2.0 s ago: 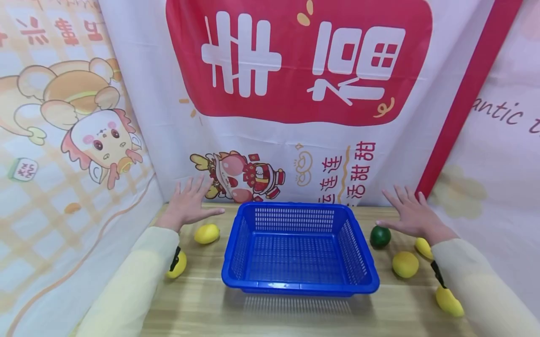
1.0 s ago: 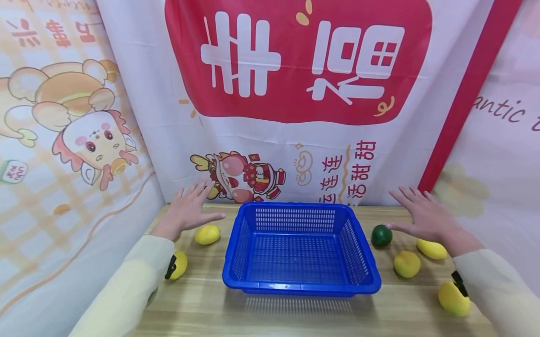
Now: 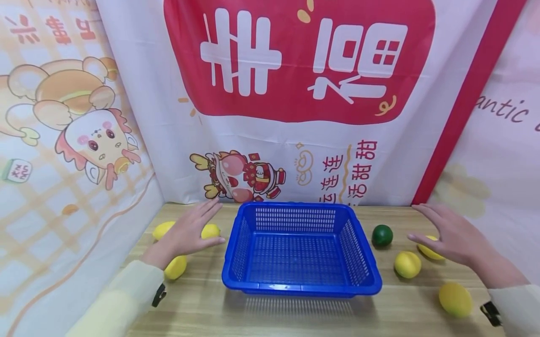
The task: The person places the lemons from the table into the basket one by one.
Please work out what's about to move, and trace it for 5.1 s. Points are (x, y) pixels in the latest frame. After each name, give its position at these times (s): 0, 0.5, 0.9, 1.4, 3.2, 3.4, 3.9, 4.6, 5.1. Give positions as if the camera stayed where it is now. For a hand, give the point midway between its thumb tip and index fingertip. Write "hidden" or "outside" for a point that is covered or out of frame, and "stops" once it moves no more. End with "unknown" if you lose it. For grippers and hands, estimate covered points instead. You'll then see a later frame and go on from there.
yellow lemon: (456, 300) (456, 300) (456, 300) (456, 300) (456, 300) (456, 300) (448, 293) (447, 291) (447, 281)
left hand: (220, 222) (227, 239) (231, 250) stops
right hand: (406, 223) (415, 231) (422, 239) (434, 248) (438, 284) (437, 287) (436, 288) (436, 286) (437, 277)

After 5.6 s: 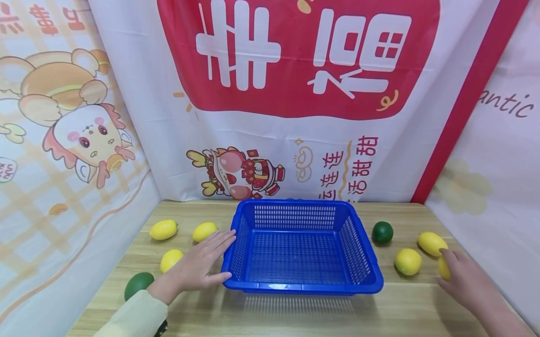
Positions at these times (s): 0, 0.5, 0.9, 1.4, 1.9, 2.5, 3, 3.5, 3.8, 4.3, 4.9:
yellow lemon: (446, 268) (437, 258) (427, 250) (415, 242) (402, 236) (379, 232) (360, 231) (340, 235) (330, 239) (319, 244) (314, 250)
right hand: (435, 264) (425, 252) (419, 247) (406, 238) (391, 230) (368, 226) (349, 227) (329, 233) (319, 236) (308, 242) (302, 249)

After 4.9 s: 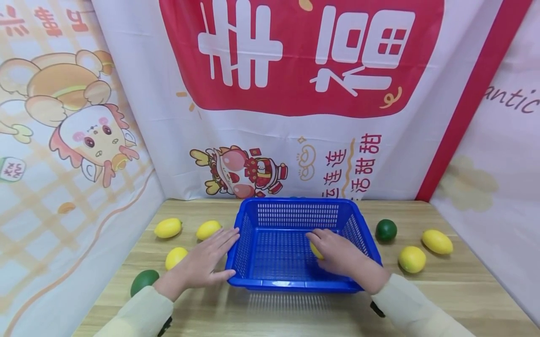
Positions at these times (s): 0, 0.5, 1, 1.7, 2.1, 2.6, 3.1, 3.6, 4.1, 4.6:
yellow lemon: (317, 248) (311, 245) (308, 239) stops
right hand: (306, 247) (304, 247) (306, 245) (313, 239) (323, 233) (344, 223) (369, 221) (387, 225) (395, 237) (396, 251)

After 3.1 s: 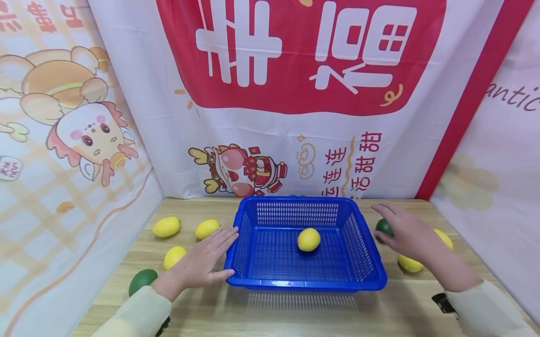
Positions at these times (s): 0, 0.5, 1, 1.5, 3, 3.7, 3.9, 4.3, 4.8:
yellow lemon: (411, 261) (411, 261) (411, 261) (411, 261) (409, 258) (408, 259) (408, 259) (409, 254) (409, 243)
right hand: (369, 221) (388, 225) (395, 237) (396, 250) (395, 259) (395, 260) (394, 260) (395, 254) (396, 243)

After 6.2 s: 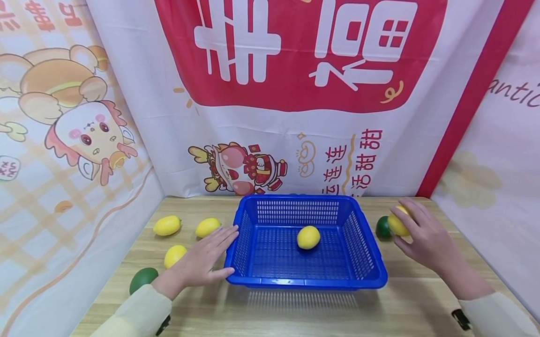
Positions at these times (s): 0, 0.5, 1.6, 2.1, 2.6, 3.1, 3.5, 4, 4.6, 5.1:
yellow lemon: (401, 221) (394, 219) (368, 228) (352, 232) (339, 237) (329, 242) (324, 246) (321, 249) (323, 247) (340, 252)
right hand: (387, 220) (380, 220) (354, 228) (338, 233) (328, 240) (317, 243) (312, 245) stops

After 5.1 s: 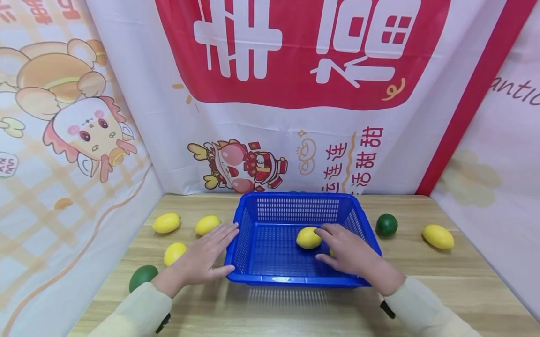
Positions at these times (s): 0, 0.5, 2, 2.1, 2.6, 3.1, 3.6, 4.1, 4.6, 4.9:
right hand: (310, 242) (315, 239) (371, 210) (373, 209) (379, 211) (378, 214) (375, 215) (373, 217) (371, 220) (371, 221)

